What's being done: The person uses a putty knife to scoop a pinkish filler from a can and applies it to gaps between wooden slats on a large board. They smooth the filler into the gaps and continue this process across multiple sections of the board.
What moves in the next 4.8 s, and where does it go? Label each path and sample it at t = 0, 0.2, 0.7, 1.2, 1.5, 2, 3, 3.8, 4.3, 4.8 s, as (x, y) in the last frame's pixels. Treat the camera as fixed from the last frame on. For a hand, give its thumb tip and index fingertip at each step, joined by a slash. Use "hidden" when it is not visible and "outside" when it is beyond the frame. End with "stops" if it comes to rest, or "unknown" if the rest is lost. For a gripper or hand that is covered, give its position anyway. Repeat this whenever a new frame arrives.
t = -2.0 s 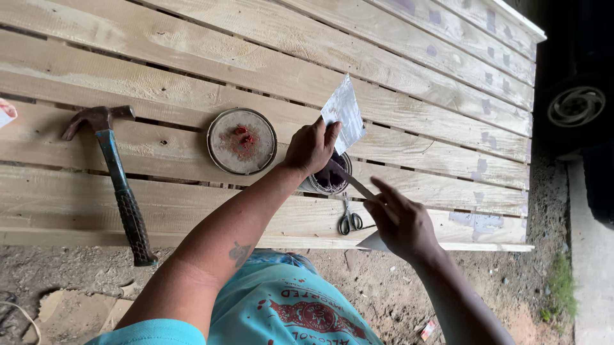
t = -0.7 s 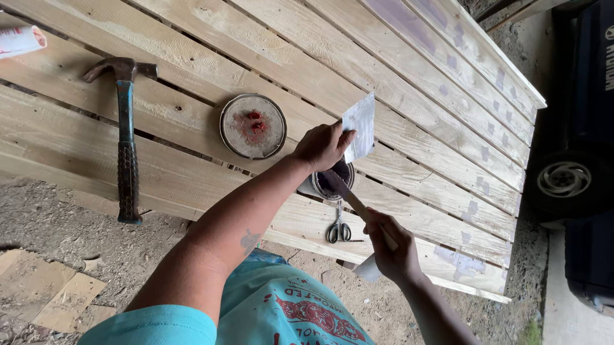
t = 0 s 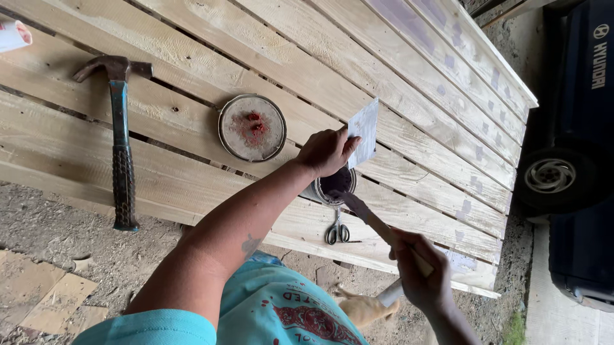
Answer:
flat metal scraper blade: (363, 133) (360, 134) (364, 136) (360, 130) (361, 130) (326, 125) (342, 122) (322, 118) (321, 179) (325, 188)
flat metal scraper blade: (392, 291) (397, 269) (394, 213) (393, 222) (375, 238) (350, 247) (362, 221) (370, 245) (421, 291) (458, 323)
wooden stirring stick: (382, 228) (386, 210) (361, 180) (361, 190) (352, 207) (341, 202) (343, 180) (364, 199) (417, 216) (419, 267)
left hand: (358, 141)/(344, 141) (357, 142)/(342, 143) (359, 144)/(348, 141) (355, 144)/(352, 131) (354, 144)/(343, 146) (319, 137)/(321, 143) (333, 140)/(326, 142) (311, 128)/(317, 135) (302, 168)/(305, 160) (307, 173)/(321, 174)
right hand: (397, 239)/(391, 228) (402, 218)/(395, 207) (371, 168)/(370, 176) (386, 179)/(374, 183) (375, 209)/(365, 205) (340, 221)/(340, 204) (341, 184)/(336, 181) (388, 201)/(378, 200) (447, 232)/(432, 238) (442, 297)/(447, 297)

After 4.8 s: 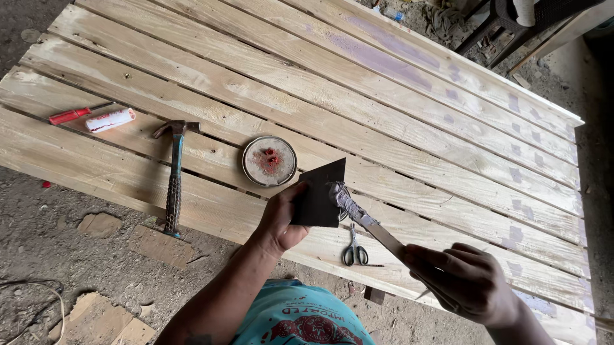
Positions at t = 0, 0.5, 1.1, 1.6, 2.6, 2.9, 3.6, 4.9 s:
flat metal scraper blade: (319, 195) (331, 191) (339, 187) (334, 184) (343, 207) (295, 161) (322, 162) (316, 185)
flat metal scraper blade: (428, 289) (394, 263) (412, 258) (386, 277) (403, 291) (385, 275) (353, 249) (419, 286)
wooden stirring stick: (384, 237) (374, 208) (412, 205) (381, 229) (391, 213) (373, 226) (341, 208) (385, 227)
left hand: (303, 183)/(313, 183) (316, 181)/(330, 181) (323, 179)/(337, 175) (318, 180)/(331, 177) (326, 193)/(337, 189) (280, 157)/(292, 152) (303, 156)/(311, 152) (293, 178)/(306, 166)
right hand: (415, 269)/(408, 258) (390, 241)/(388, 231) (422, 233)/(429, 219) (387, 257)/(392, 243) (420, 232)/(407, 237) (401, 234)/(391, 236) (350, 211)/(347, 216) (404, 254)/(406, 249)

